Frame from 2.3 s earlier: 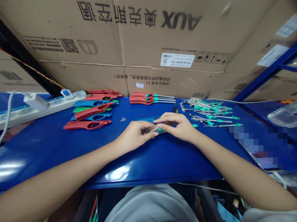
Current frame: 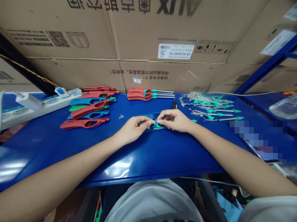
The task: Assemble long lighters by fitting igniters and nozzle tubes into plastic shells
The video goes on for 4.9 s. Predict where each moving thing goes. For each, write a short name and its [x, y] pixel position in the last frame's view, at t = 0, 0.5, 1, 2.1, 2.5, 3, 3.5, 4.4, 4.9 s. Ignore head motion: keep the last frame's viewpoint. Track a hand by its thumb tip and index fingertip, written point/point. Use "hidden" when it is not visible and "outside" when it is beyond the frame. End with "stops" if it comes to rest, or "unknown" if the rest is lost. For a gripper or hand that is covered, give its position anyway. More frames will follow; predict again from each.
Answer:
left hand: [154, 122]/[154, 126] [155, 123]/[155, 130] [155, 122]/[155, 126] [151, 127]/[150, 127] [149, 128]/[150, 129] stops
right hand: [157, 123]/[158, 123] [156, 124]/[157, 125] [156, 122]/[158, 122] [157, 117]/[157, 120] [157, 118]/[157, 121] [157, 119]/[156, 121] [156, 119]/[157, 122] [159, 130]/[154, 129] [160, 129]/[154, 128]

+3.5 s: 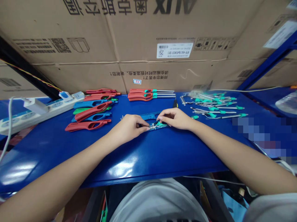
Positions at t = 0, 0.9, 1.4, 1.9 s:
right hand: [157, 119]/[158, 122] [160, 129]/[155, 129] [161, 129]/[155, 128] [162, 129]/[157, 127]

